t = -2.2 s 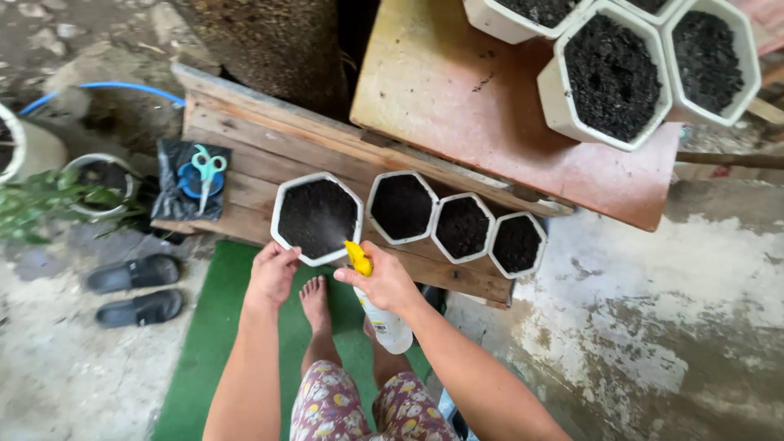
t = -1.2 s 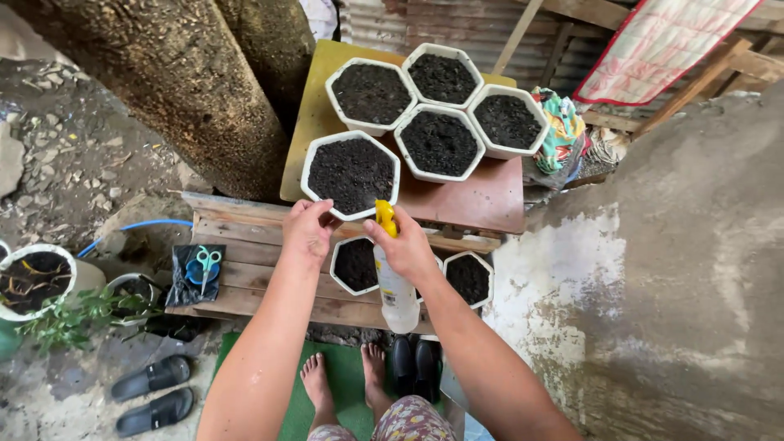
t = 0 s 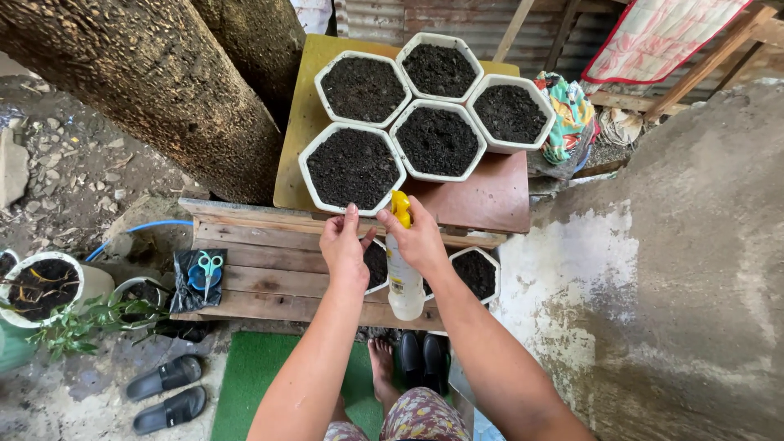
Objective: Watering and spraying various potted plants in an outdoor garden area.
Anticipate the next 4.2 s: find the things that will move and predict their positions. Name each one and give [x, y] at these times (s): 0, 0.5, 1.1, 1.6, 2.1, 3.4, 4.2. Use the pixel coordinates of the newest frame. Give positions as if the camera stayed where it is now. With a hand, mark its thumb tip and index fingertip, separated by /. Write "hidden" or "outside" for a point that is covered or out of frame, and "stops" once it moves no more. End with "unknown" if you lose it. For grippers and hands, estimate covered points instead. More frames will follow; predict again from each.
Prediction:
spray bottle with yellow nozzle: [404, 266] [411, 289] [382, 312] [381, 313] [446, 353] [534, 276] [533, 270]
white hexagonal pot of soil: [372, 265] [372, 265] [358, 263] [354, 263] [406, 291] [510, 191] [508, 187]
left hand: [351, 208]/[353, 217] [385, 246]/[389, 245] [338, 277]/[336, 284] [341, 286]/[338, 284] [384, 316]/[382, 315] [475, 202]/[468, 205] [467, 186]/[461, 192]
right hand: [378, 212]/[391, 213] [377, 260]/[391, 247] [356, 277]/[373, 275] [348, 281]/[364, 275] [416, 321]/[434, 306] [512, 221]/[532, 213] [515, 217]/[536, 207]

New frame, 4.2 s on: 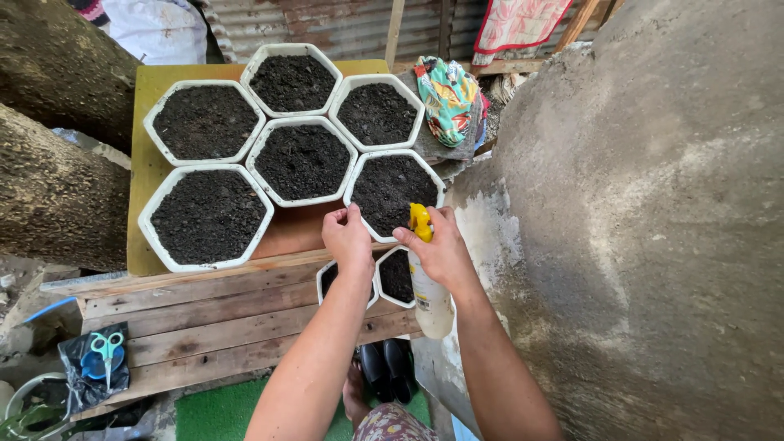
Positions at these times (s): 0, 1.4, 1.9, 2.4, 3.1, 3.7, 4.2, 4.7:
spray bottle with yellow nozzle: [429, 282] [371, 354] [303, 407] [222, 440] [133, 363] [83, 321] [92, 310] [92, 314]
white hexagonal pot of soil: [343, 284] [338, 304] [229, 360] [135, 389] [22, 226] [104, 170] [99, 167] [97, 165]
left hand: [351, 204]/[350, 211] [320, 325]/[313, 328] [222, 402]/[212, 418] [132, 429]/[126, 439] [46, 270]/[39, 277] [95, 211]/[85, 218] [74, 205]/[83, 213] [38, 256]/[55, 252]
right hand: [396, 232]/[420, 213] [334, 332]/[350, 315] [247, 391]/[257, 349] [140, 440]/[171, 388] [41, 315]/[92, 283] [26, 263]/[73, 237] [48, 251]/[88, 225] [55, 244]/[97, 231]

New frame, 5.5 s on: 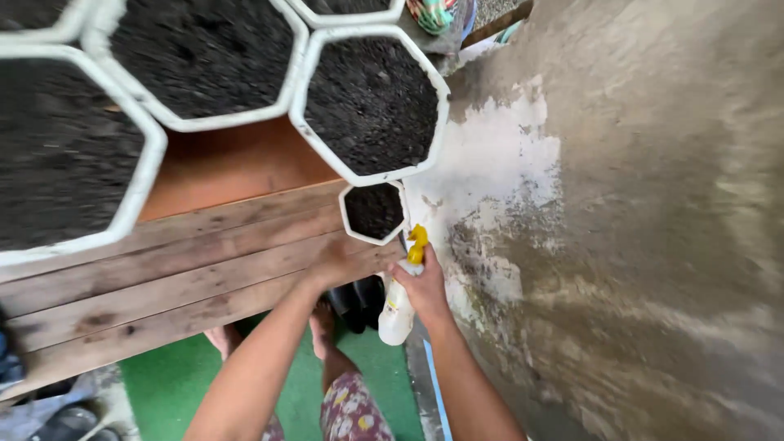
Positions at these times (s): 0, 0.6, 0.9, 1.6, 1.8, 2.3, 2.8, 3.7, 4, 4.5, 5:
spray bottle with yellow nozzle: [402, 295] [392, 282] [387, 314] outside outside outside outside outside outside outside outside
white hexagonal pot of soil: [374, 211] [365, 221] [356, 247] [85, 394] outside outside outside outside outside outside outside
left hand: [366, 274]/[362, 248] [345, 230]/[339, 234] [328, 262]/[321, 269] outside outside outside outside outside outside outside outside
right hand: [390, 265]/[407, 242] [375, 246]/[382, 239] [359, 280]/[365, 260] outside/[150, 424] outside outside outside outside outside outside outside

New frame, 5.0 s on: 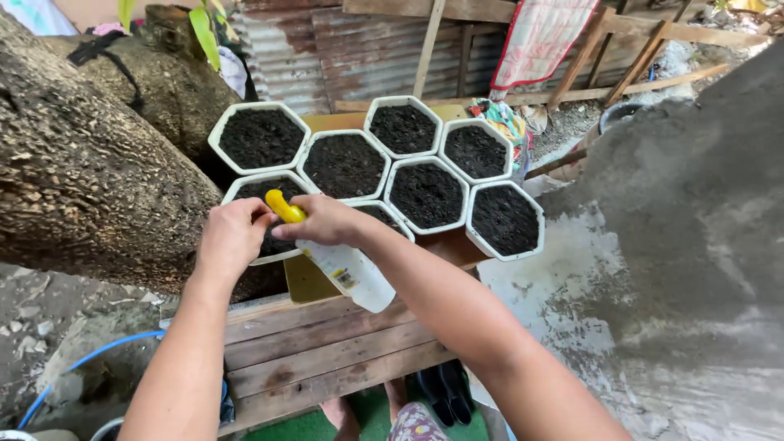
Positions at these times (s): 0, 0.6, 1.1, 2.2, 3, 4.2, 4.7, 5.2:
spray bottle with yellow nozzle: [339, 261] [450, 274] [471, 251] [405, 215] [439, 233] [504, 297] [432, 302] [427, 254]
left hand: [271, 217]/[267, 213] [383, 226]/[386, 201] [431, 224]/[425, 184] [358, 142]/[351, 147] [416, 149]/[412, 130] [443, 214]/[434, 203] [344, 248]/[340, 247] [372, 217]/[366, 205]
right hand: [275, 234]/[292, 217] [401, 241]/[408, 225] [444, 207]/[447, 197] [366, 170]/[366, 172] [412, 182]/[423, 163] [474, 251]/[483, 197] [381, 285]/[371, 212] [389, 215]/[395, 162]

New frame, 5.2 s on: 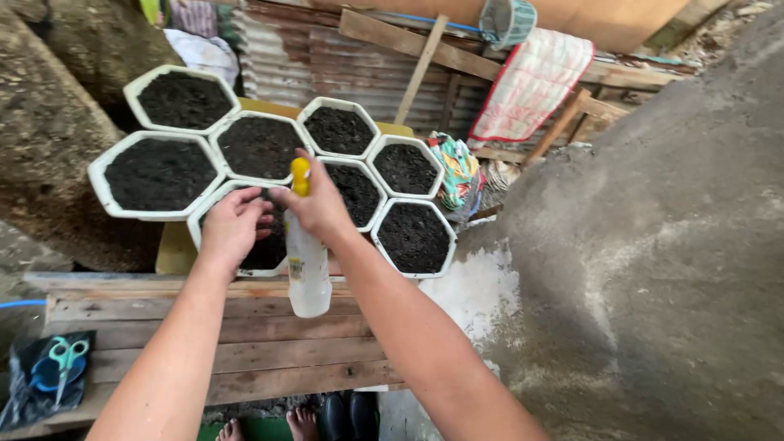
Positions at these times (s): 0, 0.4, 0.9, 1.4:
spray bottle with yellow nozzle: [306, 251] [356, 214] [346, 226] [236, 248]
left hand: [259, 202]/[261, 190] [368, 224]/[351, 200] [315, 164]/[319, 167] [188, 188]/[173, 160]
right hand: [269, 199]/[294, 150] [366, 150]/[365, 157] [328, 163]/[334, 165] [169, 195]/[185, 190]

